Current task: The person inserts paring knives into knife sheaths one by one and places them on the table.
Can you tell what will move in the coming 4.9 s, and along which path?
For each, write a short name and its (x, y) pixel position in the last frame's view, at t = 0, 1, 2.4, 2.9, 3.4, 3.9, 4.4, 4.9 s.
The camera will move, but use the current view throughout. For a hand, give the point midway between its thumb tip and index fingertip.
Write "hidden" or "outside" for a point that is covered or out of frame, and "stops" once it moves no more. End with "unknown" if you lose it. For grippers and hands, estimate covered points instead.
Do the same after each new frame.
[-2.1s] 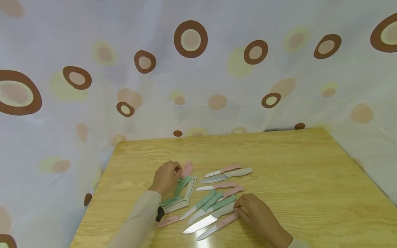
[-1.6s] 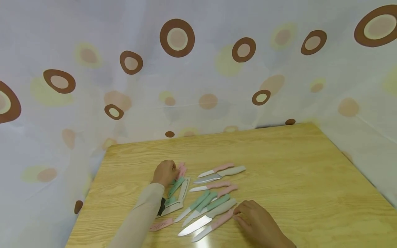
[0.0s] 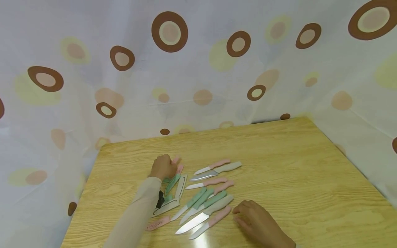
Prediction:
pink knife sheath: (176, 162) (174, 167) (174, 170) (175, 168) (176, 168) (186, 172) (189, 172) (195, 169)
pink paring knife: (212, 166) (211, 167) (206, 158) (207, 158) (210, 162) (205, 168) (205, 171) (211, 172)
left hand: (178, 165) (178, 167) (177, 169) (177, 168) (178, 169) (187, 171) stops
right hand: (237, 213) (226, 163) (212, 157) (215, 157) (218, 161) (213, 176) (213, 177) (219, 174)

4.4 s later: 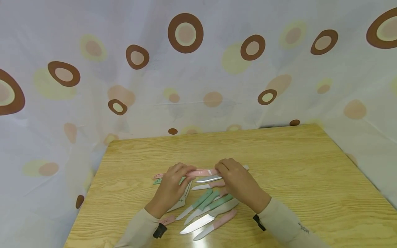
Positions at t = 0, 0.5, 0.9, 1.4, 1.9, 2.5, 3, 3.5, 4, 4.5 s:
pink knife sheath: (198, 173) (203, 170) (248, 155) (250, 161) stops
pink paring knife: (213, 172) (219, 174) (256, 166) (254, 172) stops
pink knife sheath: (159, 176) (159, 176) (159, 176) (159, 176) (166, 175) (167, 176) (170, 173) (171, 172) (170, 166) (179, 170)
left hand: (200, 172) (198, 170) (181, 170) (177, 175) (172, 173) (169, 172) (172, 171) (173, 172) (172, 166) (178, 169)
right hand: (221, 179) (227, 177) (259, 169) (259, 176) (257, 171) (265, 180) (266, 188) (263, 202) (254, 194) (242, 185)

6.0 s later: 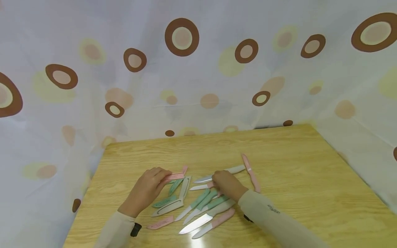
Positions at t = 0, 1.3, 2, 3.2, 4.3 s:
pink knife sheath: (174, 176) (179, 177) (179, 181) (195, 179) (254, 162)
pink paring knife: (210, 185) (208, 177) (206, 180) (207, 180) (259, 172)
left hand: (177, 175) (181, 176) (183, 178) (198, 177) (188, 167)
right hand: (218, 187) (219, 176) (218, 180) (219, 179) (266, 178)

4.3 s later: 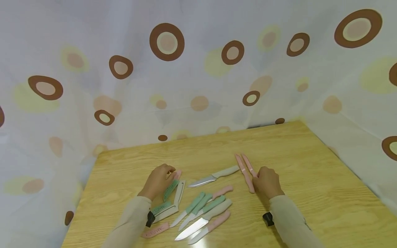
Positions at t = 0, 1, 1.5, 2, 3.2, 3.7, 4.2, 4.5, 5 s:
pink knife sheath: (177, 175) (177, 175) (180, 174) (181, 172) (186, 165) (187, 170) (182, 172) stops
pink paring knife: (209, 228) (209, 228) (209, 228) (209, 228) (210, 227) (211, 229) (211, 231) (211, 224) (219, 178)
left hand: (182, 171) (181, 170) (185, 172) (187, 173) (194, 163) (193, 168) (190, 170) (189, 171) (191, 173)
right hand: (259, 177) (253, 179) (257, 190) (252, 194) (226, 213) (221, 224) (221, 224) (222, 219) (230, 178)

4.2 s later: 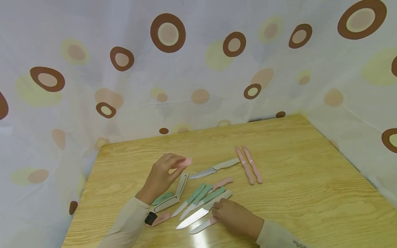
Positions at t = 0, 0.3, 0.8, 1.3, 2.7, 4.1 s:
pink knife sheath: (184, 163) (183, 164) (184, 166) (186, 167) (200, 178) (256, 154)
pink paring knife: (212, 221) (211, 215) (220, 170) (217, 171) (211, 179) (262, 165)
left hand: (191, 162) (190, 163) (192, 165) (193, 168) (202, 176) (174, 209)
right hand: (221, 214) (222, 209) (230, 170) (228, 169) (217, 177) (266, 169)

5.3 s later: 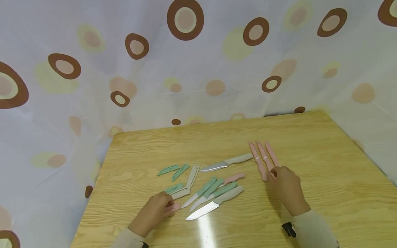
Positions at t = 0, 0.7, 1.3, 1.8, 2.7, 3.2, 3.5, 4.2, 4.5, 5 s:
pink knife sheath: (173, 208) (172, 199) (177, 169) (182, 171) (180, 174) (181, 175) (181, 175) (189, 173) (192, 175) (193, 175)
pink paring knife: (228, 180) (228, 180) (228, 180) (227, 181) (228, 180) (236, 177) (242, 174) (228, 170) (224, 171) (222, 171)
left hand: (180, 207) (179, 197) (184, 169) (188, 171) (186, 174) (188, 174) (188, 174) (195, 173) (197, 174) (199, 175)
right hand: (270, 173) (259, 189) (252, 182) (239, 176) (232, 177) (241, 175) (247, 172) (236, 168) (233, 169) (231, 169)

